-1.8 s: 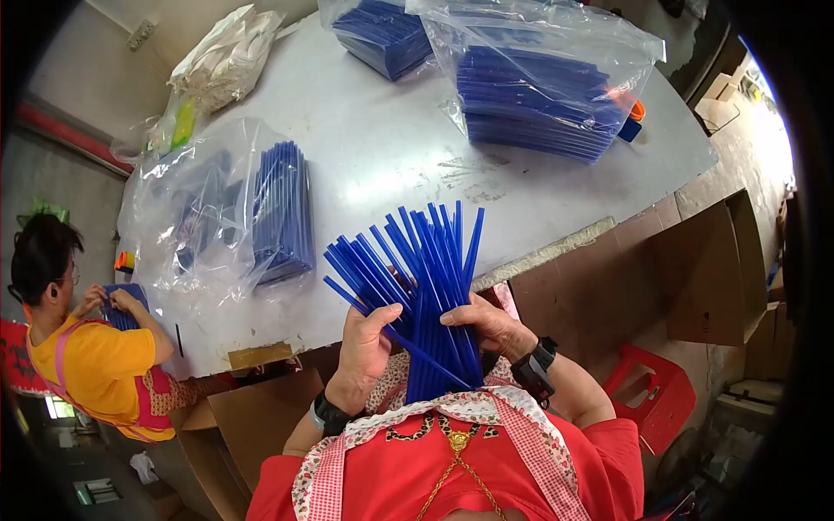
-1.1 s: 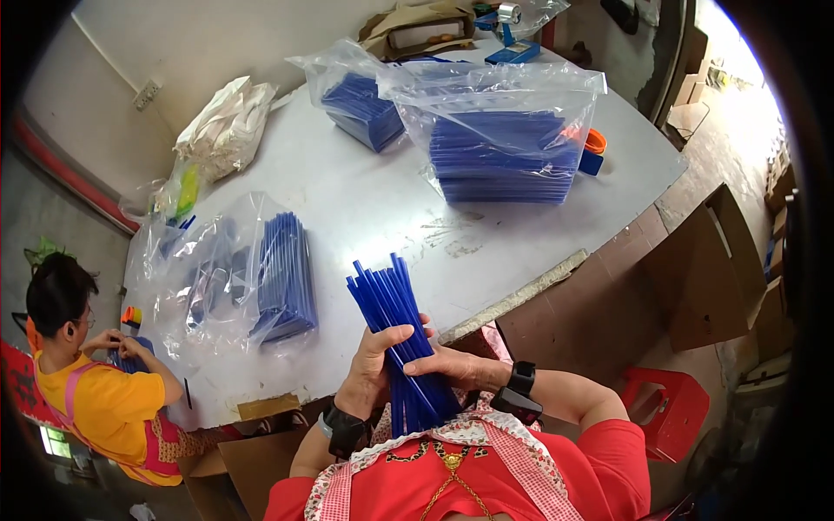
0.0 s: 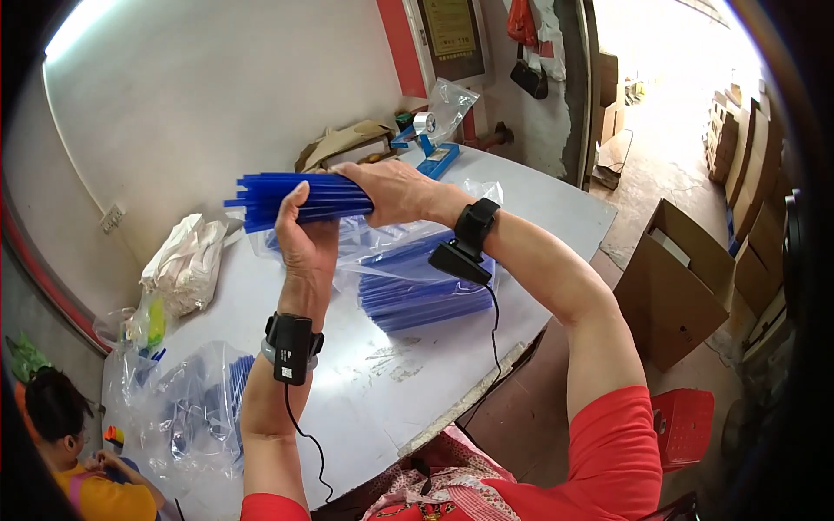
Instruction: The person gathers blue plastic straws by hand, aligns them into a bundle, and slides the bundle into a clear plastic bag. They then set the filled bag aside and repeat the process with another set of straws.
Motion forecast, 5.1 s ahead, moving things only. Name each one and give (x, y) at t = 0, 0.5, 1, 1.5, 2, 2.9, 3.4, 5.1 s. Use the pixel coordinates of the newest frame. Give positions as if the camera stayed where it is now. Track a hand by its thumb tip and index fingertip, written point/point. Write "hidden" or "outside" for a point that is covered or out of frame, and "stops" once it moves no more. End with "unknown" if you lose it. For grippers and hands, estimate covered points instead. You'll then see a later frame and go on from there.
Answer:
bundle of blue straws: (306, 199) (407, 251) (411, 255) hidden hidden hidden hidden hidden
large clear plastic bag of blue straws: (420, 267) (434, 282) (428, 275) (424, 261) (418, 269) (416, 272) stops
left hand: (298, 187)/(305, 173) (380, 266)/(382, 262) (281, 336)/(280, 328) (327, 233)/(335, 238) (342, 265)/(341, 269) (325, 251)/(334, 259) (283, 278)/(300, 274) (223, 419)/(229, 422)
right hand: (368, 212)/(339, 171) (455, 259)/(429, 227) (457, 206)/(435, 172) (481, 173)/(484, 169) (474, 168)/(478, 169) (480, 172)/(480, 174) (506, 212)/(495, 215) (545, 336)/(540, 326)

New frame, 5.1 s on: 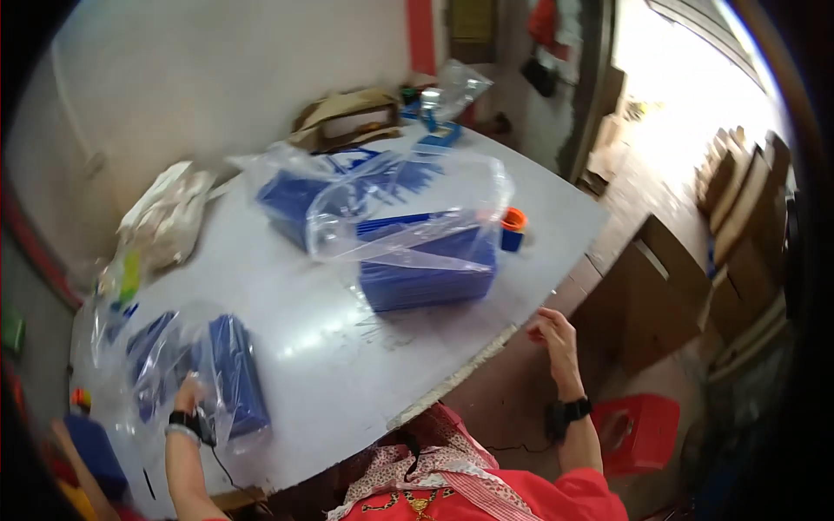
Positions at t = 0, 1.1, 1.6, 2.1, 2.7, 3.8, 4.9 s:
bundle of blue straws: hidden (306, 386) (359, 426) (355, 424) (356, 424) (361, 429) (365, 422)
left hand: (206, 374)/(211, 378) (331, 421)/(305, 380) (376, 439)/(374, 421) (369, 440)/(366, 422) (358, 449)/(357, 427) (351, 453)/(349, 428) (375, 447)/(361, 421)
right hand: (545, 322)/(540, 312) (417, 402)/(405, 385) (374, 418)/(362, 402) (373, 419)/(358, 402) (386, 406)/(365, 399) (396, 407)/(374, 403) (382, 411)/(369, 395)

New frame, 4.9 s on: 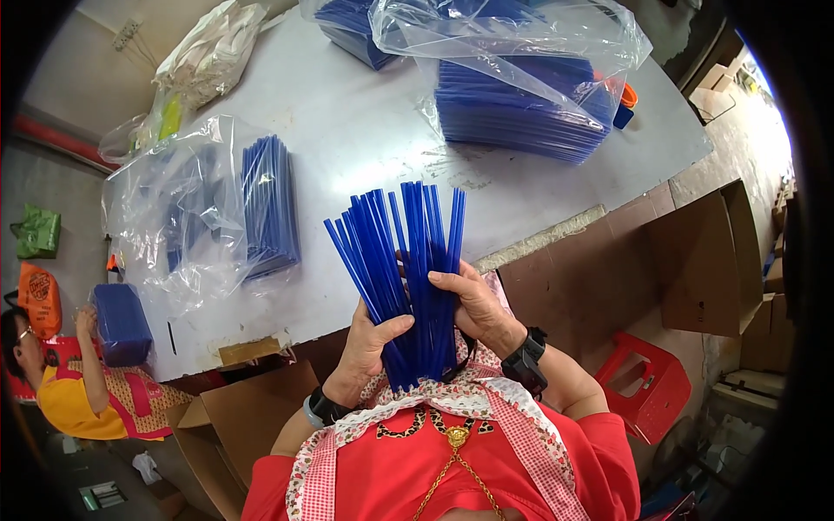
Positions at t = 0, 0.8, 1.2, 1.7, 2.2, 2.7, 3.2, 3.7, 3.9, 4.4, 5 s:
left hand: (413, 318)/(401, 280) (393, 315)/(393, 289) (387, 314)/(386, 285) (390, 321)/(390, 293) (396, 315)/(391, 287) (429, 322)/(422, 288) (404, 329)/(400, 293) (401, 334)/(397, 293) unknown
right hand: (431, 273)/(416, 248) (437, 277)/(419, 254) (445, 274)/(421, 254) (452, 273)/(428, 257) (444, 272)/(424, 258) (423, 285)/(413, 258) (440, 273)/(417, 258) (445, 277)/(413, 267) (445, 276)/(413, 266) (406, 287)/(397, 262) (429, 272)/(398, 264)

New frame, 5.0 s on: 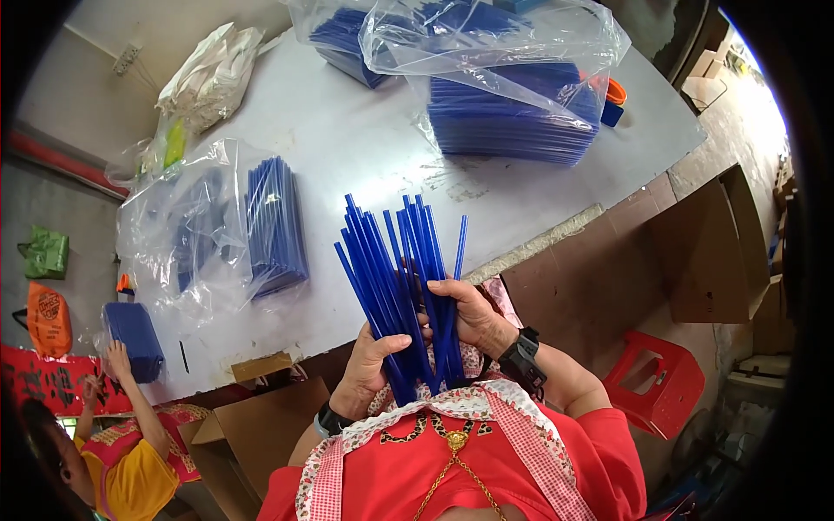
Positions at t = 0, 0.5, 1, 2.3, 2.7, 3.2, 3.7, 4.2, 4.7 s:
bundle of blue straws: (407, 300) (408, 299) (422, 289) (405, 298) (405, 298) (402, 268) (435, 322) (415, 351) (382, 271)
left hand: (411, 339)/(413, 309) (413, 336)/(412, 309) (435, 349)/(442, 309) (396, 332)/(399, 301) (400, 329)/(399, 306) (425, 323)/(422, 284) (422, 375)/(448, 345) (411, 352)/(438, 362) (399, 269)/(396, 241)
right hand: (432, 281)/(403, 275) (430, 280)/(403, 272) (416, 282)/(388, 255) (434, 263)/(407, 256) (440, 263)/(407, 258) (421, 243)/(420, 217) (478, 335)/(468, 299) (465, 371)/(444, 339) (395, 317)/(382, 299)

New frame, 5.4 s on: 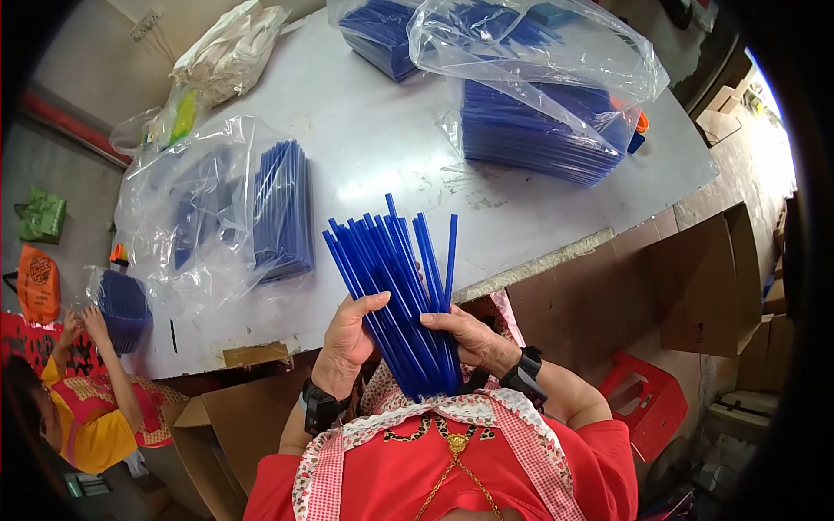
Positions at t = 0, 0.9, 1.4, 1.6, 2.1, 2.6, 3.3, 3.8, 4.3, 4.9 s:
bundle of blue straws: (404, 302) (408, 299) (408, 300) (392, 297) (388, 293) (387, 304) (369, 273) hidden (547, 60) (547, 49)
left hand: (387, 295)/(398, 268) (366, 291)/(381, 270) (361, 288)/(383, 267) (396, 295)/(395, 270) (382, 295)/(381, 266) (372, 308)/(373, 281) (374, 264)/(366, 235) unknown
right hand: (420, 318)/(405, 304) (434, 309)/(412, 298) (434, 310)/(414, 293) (404, 324)/(404, 278) (415, 309)/(408, 274) (422, 304)/(410, 284) (410, 319)/(408, 269) (588, 231)/(593, 203) (568, 265)/(567, 247) (631, 88)/(628, 61)

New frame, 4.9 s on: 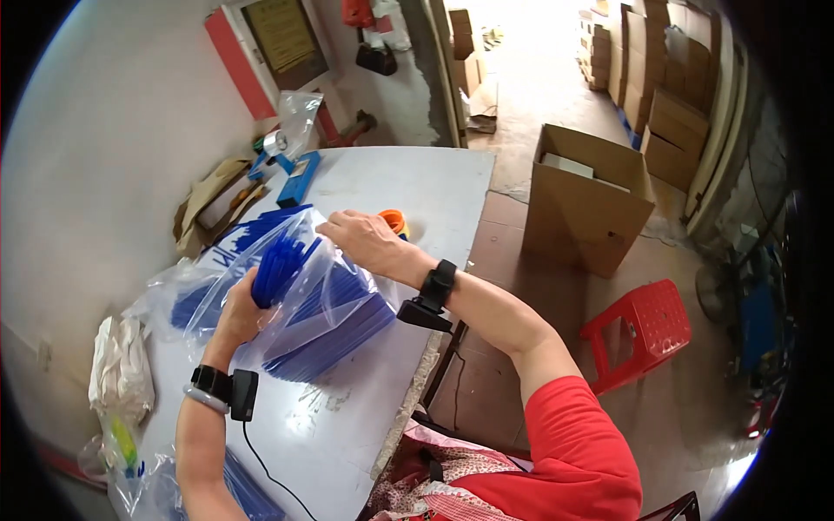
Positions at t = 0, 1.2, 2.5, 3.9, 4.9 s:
large clear plastic bag of blue straws: (313, 302) (295, 324) stops
bundle of blue straws: hidden hidden (165, 487) (345, 498) (347, 495)
left hand: (284, 306)/(274, 267) (209, 514)/(212, 510) (181, 495)/(154, 487) (343, 505)/(340, 489) (343, 506)/(335, 491)
right hand: (342, 237)/(323, 222) (389, 438)/(378, 439) (403, 454)/(394, 451) (352, 471)/(341, 471) (360, 461)/(347, 461)

